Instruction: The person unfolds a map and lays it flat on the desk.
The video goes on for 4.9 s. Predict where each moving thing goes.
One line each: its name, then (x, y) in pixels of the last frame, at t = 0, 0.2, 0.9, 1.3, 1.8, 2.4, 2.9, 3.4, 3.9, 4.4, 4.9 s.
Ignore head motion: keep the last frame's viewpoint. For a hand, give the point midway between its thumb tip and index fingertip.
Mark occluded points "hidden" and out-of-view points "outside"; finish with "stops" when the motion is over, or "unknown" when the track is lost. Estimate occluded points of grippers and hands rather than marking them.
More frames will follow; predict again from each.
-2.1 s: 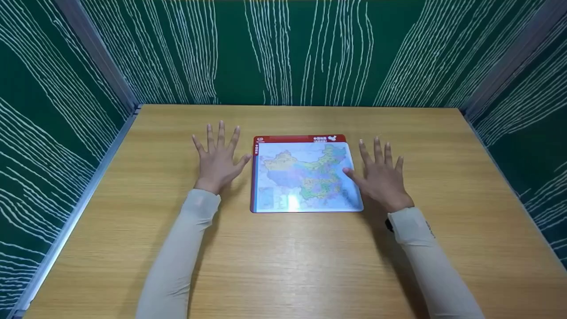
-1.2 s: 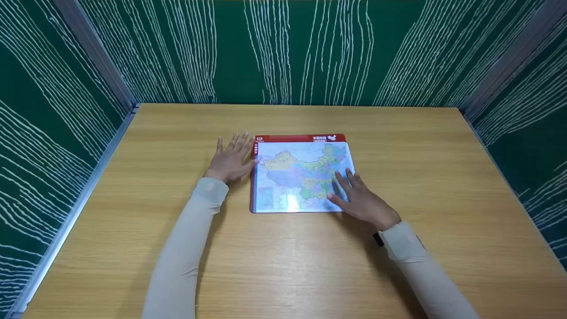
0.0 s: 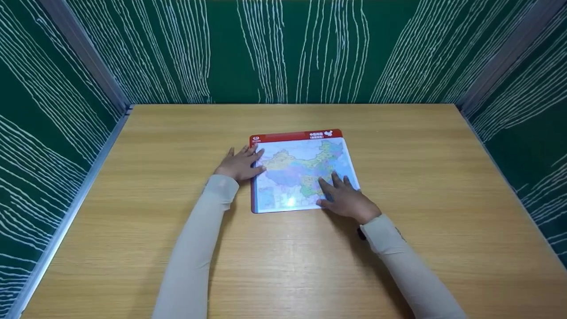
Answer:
right hand: (330, 188) (331, 187) (331, 187) (333, 187) (334, 185) (337, 182) (338, 180) (339, 177) (340, 175) (339, 174) (329, 179)

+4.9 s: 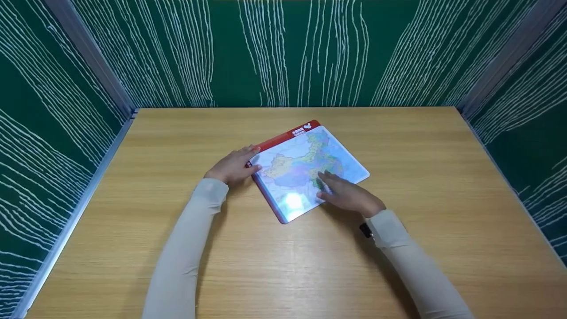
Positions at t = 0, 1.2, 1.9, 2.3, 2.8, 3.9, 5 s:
left hand: (271, 158) (273, 159) (272, 162) (271, 165) (270, 169) (270, 176) (272, 184)
right hand: (329, 181) (311, 197) (313, 195) (313, 196) (315, 197) (322, 193) (327, 187)

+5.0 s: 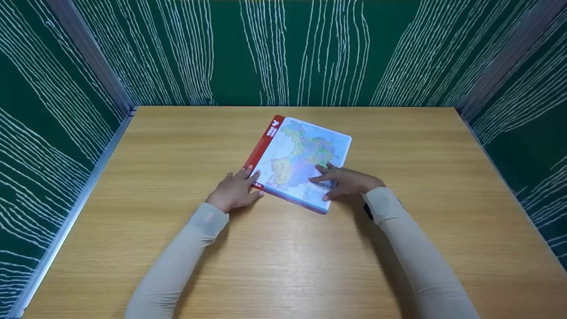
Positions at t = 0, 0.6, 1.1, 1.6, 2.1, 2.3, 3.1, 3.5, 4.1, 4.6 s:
left hand: (272, 183) (273, 181) (274, 170) unknown
right hand: (327, 187) (326, 188) (318, 184) (313, 193) (310, 198) (311, 197) (315, 193) (316, 192) (319, 190) (321, 190)

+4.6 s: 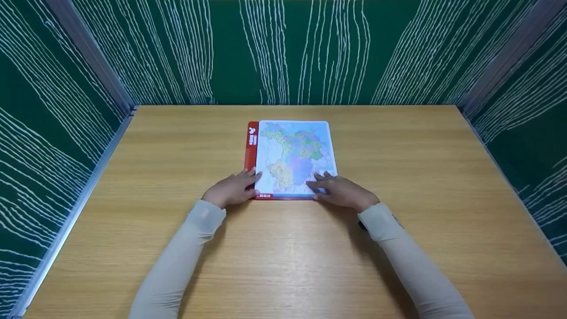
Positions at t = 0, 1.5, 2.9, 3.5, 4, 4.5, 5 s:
right hand: (321, 189) (322, 188) (349, 149) (353, 152) (351, 155) (347, 158) (345, 159)

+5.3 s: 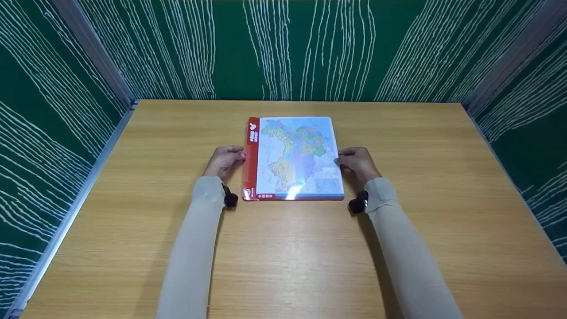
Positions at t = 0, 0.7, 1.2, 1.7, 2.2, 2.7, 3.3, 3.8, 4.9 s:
left hand: (256, 151) (260, 152) (258, 155) (258, 156) (257, 157) (257, 157) (255, 158) (251, 158) (238, 158)
right hand: (347, 156) (347, 155) (347, 156) (347, 156) (349, 156) (351, 157) (356, 158) stops

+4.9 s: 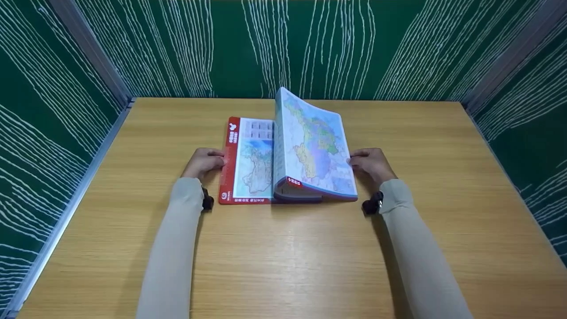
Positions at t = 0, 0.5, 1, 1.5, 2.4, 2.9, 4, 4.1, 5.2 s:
left hand: (237, 157) (230, 158) (222, 158) (214, 158) (206, 159) (201, 158) (188, 159) (187, 159) (179, 159)
right hand: (360, 157) (368, 158) (375, 159) (381, 160) (393, 160) (400, 161) (418, 163) (420, 163) (428, 163)

